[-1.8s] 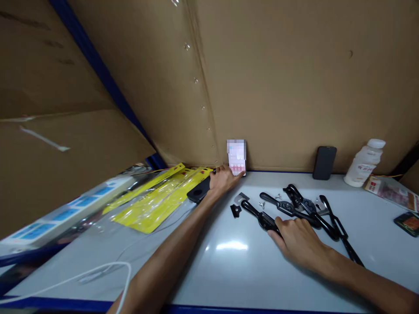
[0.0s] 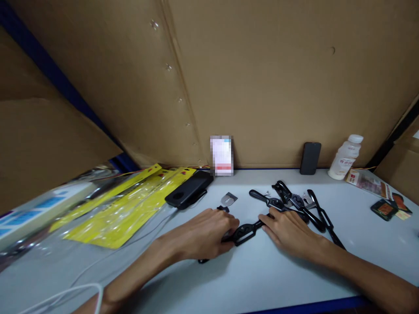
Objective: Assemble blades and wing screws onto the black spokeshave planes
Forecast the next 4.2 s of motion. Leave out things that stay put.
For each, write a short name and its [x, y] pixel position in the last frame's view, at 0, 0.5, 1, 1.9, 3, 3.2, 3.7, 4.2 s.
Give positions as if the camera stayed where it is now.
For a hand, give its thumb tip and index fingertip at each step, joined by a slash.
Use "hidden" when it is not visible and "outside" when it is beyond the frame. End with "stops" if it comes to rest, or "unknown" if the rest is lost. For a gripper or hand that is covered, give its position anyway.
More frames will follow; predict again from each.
slotted steel blade: [228, 199] [232, 200] [234, 202] [240, 203] [245, 221] [246, 223] stops
left hand: [229, 242]/[226, 243] [232, 201]/[223, 201] [237, 208]/[228, 200] [240, 201]/[239, 198] [246, 218]/[243, 221] [245, 218]/[242, 223] [245, 218]/[244, 225] [232, 195]/[233, 195]
right hand: [267, 223]/[260, 218] [272, 225]/[268, 229] [272, 227]/[266, 228] [274, 228]/[266, 229] [282, 225]/[269, 223] [282, 222]/[272, 222] [281, 224]/[271, 224] [281, 225]/[269, 224]

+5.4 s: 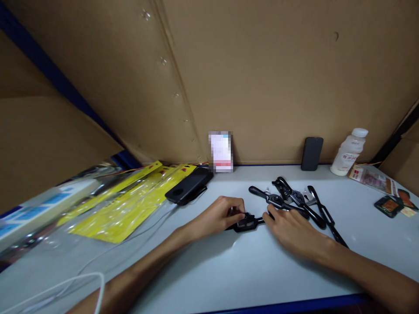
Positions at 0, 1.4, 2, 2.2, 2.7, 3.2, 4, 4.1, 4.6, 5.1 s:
silver wing screw: [268, 190] [260, 185] [247, 217] [248, 217] hidden hidden hidden hidden hidden hidden
left hand: [244, 217]/[240, 222] [258, 187]/[261, 189] [245, 215]/[246, 221] [246, 216]/[246, 223] [249, 216]/[246, 227] [245, 217]/[250, 223] [242, 214]/[251, 220] [242, 216]/[252, 223] [242, 218]/[249, 225] [241, 219]/[252, 218]

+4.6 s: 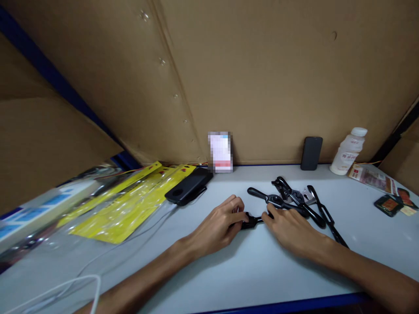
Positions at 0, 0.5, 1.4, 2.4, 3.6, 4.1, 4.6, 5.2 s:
left hand: [242, 218]/[250, 225] [241, 219]/[252, 217] [230, 213]/[250, 207] [232, 215]/[251, 218] [229, 214]/[246, 214] [229, 214]/[244, 222] [229, 214]/[244, 220] [243, 215]/[247, 216]

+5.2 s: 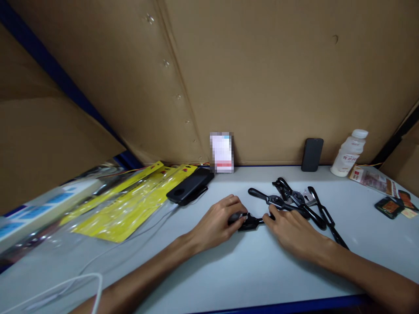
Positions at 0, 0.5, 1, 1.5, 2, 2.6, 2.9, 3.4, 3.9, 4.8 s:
black spokeshave plane: [247, 223] [249, 223] [249, 224] [249, 221] [249, 223] [250, 220] [250, 221] [250, 224] [248, 224] [232, 213]
left hand: [244, 216]/[247, 217] [248, 218]/[253, 217] [248, 220]/[255, 219] [234, 215]/[241, 220] [235, 220]/[236, 228] [248, 218]/[252, 214] [248, 218]/[252, 216] [247, 217]/[252, 221] [245, 218]/[249, 226] [235, 214]/[240, 213]
right hand: [282, 223]/[268, 221] [284, 219]/[272, 220] [284, 222]/[270, 221] [285, 223]/[260, 214] [284, 222]/[261, 217] [283, 223]/[268, 218] [282, 221]/[265, 217] [281, 221]/[265, 219] [278, 220]/[263, 220] [286, 194]/[287, 197]

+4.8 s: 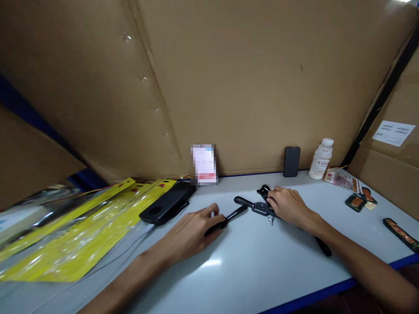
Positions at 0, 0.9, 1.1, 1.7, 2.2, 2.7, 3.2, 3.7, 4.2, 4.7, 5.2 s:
black spokeshave plane: [217, 226] [217, 221] [223, 232] [225, 237] [224, 237] [227, 234] [228, 235] [232, 237] [236, 240] [236, 241] [239, 238]
left hand: [220, 226]/[226, 225] [218, 212]/[218, 220] [228, 222]/[221, 230] [229, 228]/[217, 237] [227, 228]/[216, 240] [226, 227]/[225, 230] [228, 228]/[230, 233] [231, 234]/[239, 227] [232, 234]/[240, 234] [234, 238]/[245, 233] [235, 237]/[238, 234]
right hand: [270, 200]/[271, 203] [261, 212]/[262, 209] [249, 234]/[250, 228] [247, 241]/[250, 237] [245, 245]/[247, 242] [249, 240]/[250, 235] [262, 227]/[252, 230] [266, 225]/[252, 226] [260, 234]/[244, 231] [262, 234]/[249, 238] [263, 230]/[256, 234]

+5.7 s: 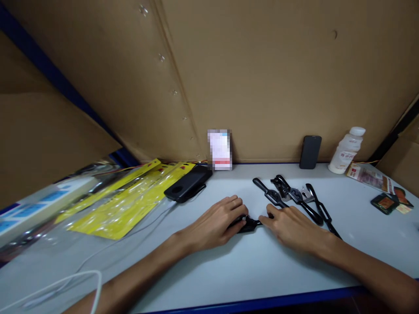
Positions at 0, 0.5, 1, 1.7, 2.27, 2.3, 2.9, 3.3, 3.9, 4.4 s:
black spokeshave plane: [246, 225] [245, 232] [243, 234] [243, 222] [243, 222] [243, 222] [245, 224] [244, 226] [245, 222] [246, 216]
left hand: [245, 219]/[247, 221] [239, 227]/[235, 234] [234, 231]/[233, 237] [241, 213]/[236, 220] [242, 214]/[248, 218] [243, 215]/[249, 218] [245, 218]/[246, 225] [244, 218]/[248, 224] [242, 226]/[243, 218] [239, 219]/[235, 220]
right hand: [276, 220]/[267, 224] [274, 221]/[262, 223] [266, 223]/[259, 224] [258, 233]/[259, 229] [264, 226]/[264, 225] [265, 224]/[264, 224] [273, 217]/[260, 218] [273, 217]/[259, 218] [284, 188]/[285, 193] [283, 203]/[287, 206]

